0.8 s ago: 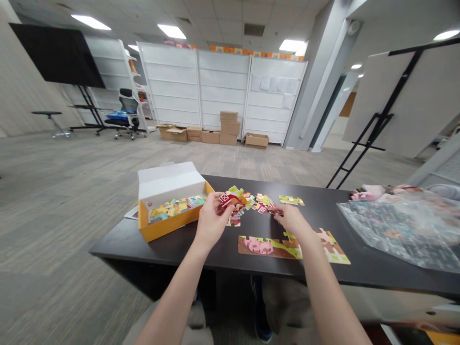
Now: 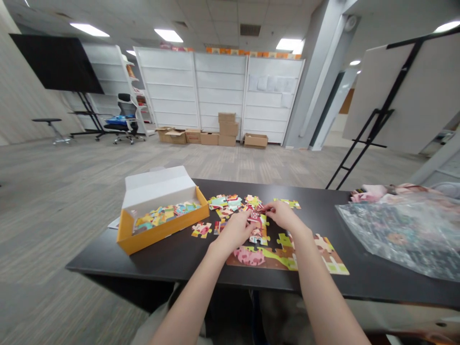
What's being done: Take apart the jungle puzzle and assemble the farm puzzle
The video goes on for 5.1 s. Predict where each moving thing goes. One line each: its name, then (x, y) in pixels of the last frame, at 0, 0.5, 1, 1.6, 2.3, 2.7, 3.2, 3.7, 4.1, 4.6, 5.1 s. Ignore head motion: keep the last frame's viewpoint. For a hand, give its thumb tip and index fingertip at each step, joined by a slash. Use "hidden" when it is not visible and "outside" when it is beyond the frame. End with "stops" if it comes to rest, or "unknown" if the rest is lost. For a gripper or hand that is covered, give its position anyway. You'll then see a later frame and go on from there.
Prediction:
red and green barn puzzle section: (257, 218) (260, 222) (257, 223) (265, 218) (270, 221) (270, 219) (264, 218) stops
red barn window puzzle piece: (261, 209) (256, 207) (230, 208) stops
left hand: (255, 224)/(256, 220) (256, 232)/(259, 230) (259, 231)/(259, 228) (252, 225)/(252, 214) (251, 224)/(248, 212) (247, 223)/(242, 215) (244, 231)/(243, 222) (244, 231)/(243, 221) (242, 223)/(242, 221) (237, 226)/(238, 223) (244, 230)/(249, 227)
right hand: (268, 213)/(261, 212) (264, 210)/(257, 209) (263, 212)/(260, 210) (257, 220)/(255, 216) (262, 235)/(261, 225) (263, 228)/(261, 221) stops

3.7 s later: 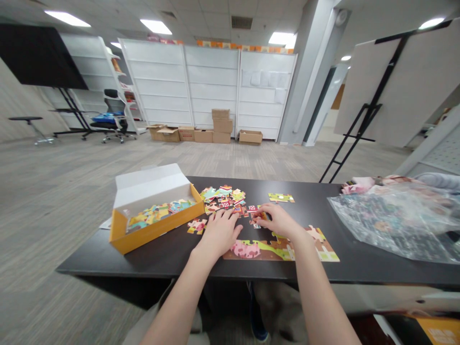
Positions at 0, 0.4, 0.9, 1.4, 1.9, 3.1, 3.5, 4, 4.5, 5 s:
left hand: (240, 226)/(239, 216) (238, 219)/(237, 216) (233, 222)/(233, 218) (240, 225)/(245, 222) (242, 225)/(245, 224) (236, 213)/(238, 207) (234, 213)/(233, 210) (231, 213)/(233, 201) (239, 202)/(228, 203) (243, 209)/(241, 193)
right hand: (257, 220)/(254, 218) (257, 221)/(254, 217) (257, 221)/(254, 217) (256, 220)/(255, 216) (257, 220)/(255, 216) (252, 221)/(250, 219) (253, 222)/(250, 220) (255, 222)/(253, 220) (252, 212)/(252, 206) (252, 202)/(254, 200)

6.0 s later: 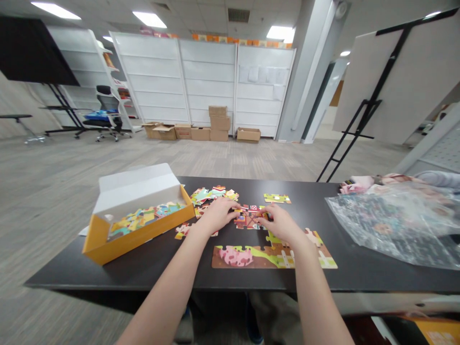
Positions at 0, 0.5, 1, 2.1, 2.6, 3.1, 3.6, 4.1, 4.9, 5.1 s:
red barn window puzzle piece: hidden hidden hidden hidden hidden (223, 207) (226, 213) (224, 217) (231, 211) (230, 215)
left hand: (240, 214)/(241, 211) (242, 213)/(243, 212) (237, 211)/(244, 212) (217, 204)/(222, 203) (225, 212)/(226, 203) (225, 214)/(230, 199) (225, 207)/(223, 201) (222, 212)/(225, 209) (228, 216)/(233, 209) (228, 220)/(232, 212)

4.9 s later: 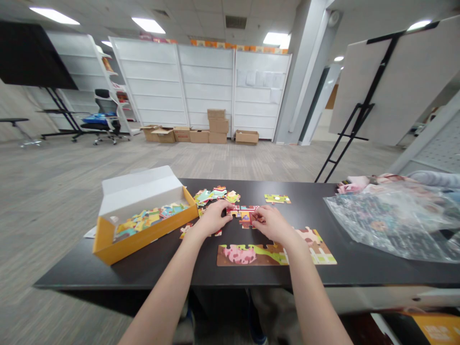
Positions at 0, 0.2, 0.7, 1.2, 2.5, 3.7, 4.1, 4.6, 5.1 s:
red barn window puzzle piece: (233, 211) (232, 215) (234, 220) (235, 212) hidden (234, 209) stops
barn rooftop puzzle piece: hidden hidden hidden hidden hidden hidden hidden (217, 190) (237, 185)
left hand: (230, 216)/(235, 210) (230, 220)/(234, 212) (232, 227)/(237, 223) (230, 216)/(235, 214) (231, 214)/(237, 215) (220, 211)/(221, 207) (225, 216)/(227, 213) (218, 218)/(222, 219) (219, 219)/(224, 220)
right hand: (255, 221)/(254, 220) (255, 221)/(253, 220) (254, 221)/(253, 221) (255, 221)/(254, 221) (254, 221)/(255, 221) (255, 221)/(255, 220) (246, 208)/(245, 208) (221, 194)/(216, 186) (237, 186)/(234, 181)

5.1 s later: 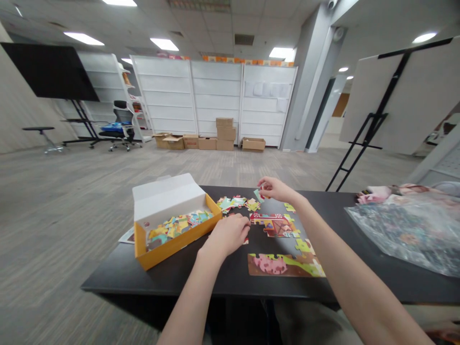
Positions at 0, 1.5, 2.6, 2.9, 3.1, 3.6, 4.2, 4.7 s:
barn rooftop puzzle piece: (259, 194) (266, 209) hidden hidden hidden hidden hidden hidden
sky and roof puzzle piece: hidden hidden hidden (238, 200) (238, 200) (254, 207) stops
left hand: (247, 227)/(250, 228) (267, 237)/(265, 230) stops
right hand: (259, 194)/(255, 189) (265, 208)/(266, 208) (246, 201)/(249, 197) (240, 197)/(243, 197) (237, 203)/(239, 198) (253, 201)/(252, 197) (259, 205)/(257, 201) (260, 204)/(256, 201)

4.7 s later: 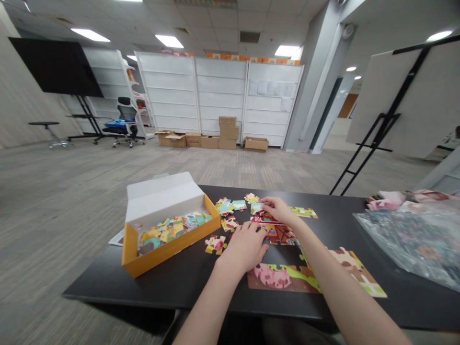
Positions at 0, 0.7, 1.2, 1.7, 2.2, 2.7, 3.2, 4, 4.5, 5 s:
pale blue sky puzzle piece: (225, 205) (225, 205) (225, 205) (225, 205) (225, 205) (257, 195) (280, 209) (279, 212) stops
right hand: (262, 207)/(258, 204) (261, 211)/(257, 209) (267, 211)/(262, 214) (251, 206)/(250, 207) (228, 215)/(222, 202) (256, 197)/(255, 193) (280, 208)/(280, 206) (290, 209)/(288, 210) (294, 213)/(293, 211) (303, 218)/(301, 214)

